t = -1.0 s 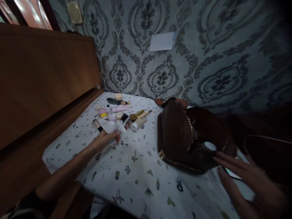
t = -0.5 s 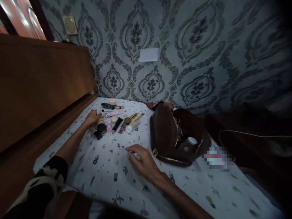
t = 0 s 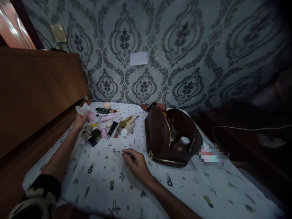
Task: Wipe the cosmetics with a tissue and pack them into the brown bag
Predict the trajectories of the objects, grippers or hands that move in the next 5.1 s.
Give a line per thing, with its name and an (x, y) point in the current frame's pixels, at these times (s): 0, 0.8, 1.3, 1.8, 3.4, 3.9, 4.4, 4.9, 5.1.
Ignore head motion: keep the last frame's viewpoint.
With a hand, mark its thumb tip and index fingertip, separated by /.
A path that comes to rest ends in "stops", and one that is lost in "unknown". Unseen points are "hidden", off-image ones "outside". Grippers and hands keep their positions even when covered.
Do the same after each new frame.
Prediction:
white tissue: (83, 109) (121, 141) hidden hidden (118, 144) (116, 145) (124, 150) (130, 152) (130, 153)
round pink jar: (91, 116) (134, 150) (130, 146) (131, 145) (131, 147) (134, 148) (186, 114) (169, 117) (167, 118)
left hand: (91, 111)/(91, 112) (132, 142)/(131, 140) unknown
right hand: (125, 155)/(121, 153) (123, 156)/(129, 145) (124, 154)/(131, 141) (129, 148)/(131, 140) (136, 144)/(130, 146) (127, 157)/(133, 143) (178, 116)/(184, 107) (166, 119)/(164, 116) (164, 121)/(163, 117)

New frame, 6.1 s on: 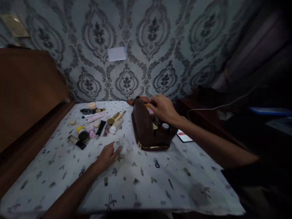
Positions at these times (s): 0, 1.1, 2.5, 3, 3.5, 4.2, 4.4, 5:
white tissue: (117, 148) hidden (114, 146) (118, 142) (121, 147) (116, 142) (116, 140) (110, 143)
small jar with yellow lid: (81, 130) hidden (119, 141) hidden hidden (119, 144) (119, 144) (121, 140)
left hand: (121, 146)/(116, 154) (87, 127)/(82, 127) (115, 144)/(116, 139) (121, 152)/(118, 132) (117, 149)/(120, 140) (119, 147)/(118, 135) (118, 146)/(118, 134) (111, 138)/(112, 141)
right hand: (148, 104)/(149, 106) (113, 153)/(112, 155) (118, 142)/(118, 140) (116, 145)/(114, 145) (119, 142)/(119, 141) (120, 143)/(121, 139) (120, 144)/(122, 139) (118, 146)/(124, 139)

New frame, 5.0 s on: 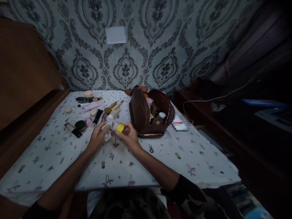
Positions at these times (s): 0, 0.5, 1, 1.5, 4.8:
white tissue: (108, 130) (111, 134) (111, 136) (119, 136) (124, 145)
small jar with yellow lid: (119, 128) (118, 130) (117, 131) (134, 128) hidden
left hand: (109, 125)/(110, 128) (115, 131)/(113, 123) (118, 137)/(117, 130) (115, 134)/(123, 130) (111, 145)/(121, 143)
right hand: (115, 132)/(122, 127) (116, 135)/(119, 129) (119, 127)/(118, 133) (137, 127)/(135, 123) (166, 126)/(157, 123)

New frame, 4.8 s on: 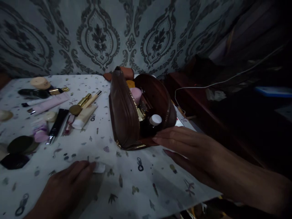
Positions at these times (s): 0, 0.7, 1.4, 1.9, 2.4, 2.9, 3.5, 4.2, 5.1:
white tissue: (99, 168) outside outside outside (10, 150) outside (67, 179) (64, 162) (71, 153)
green jar with dark lid: (22, 145) (22, 145) (22, 145) (22, 145) (23, 145) (24, 161) (50, 159) (78, 157) (84, 146)
left hand: (76, 176)/(93, 166) outside outside/(3, 141) outside/(8, 142) (22, 146)/(20, 137) (20, 169)/(16, 151) (76, 169)/(85, 156) (82, 162)/(81, 138) (84, 156)/(76, 133)
right hand: (163, 152)/(148, 145) (121, 180)/(105, 176) (50, 201)/(42, 203) (65, 182)/(60, 181) (68, 180)/(61, 180) (57, 185)/(59, 162) (76, 164)/(78, 156) (79, 167)/(78, 150) (83, 152)/(90, 142)

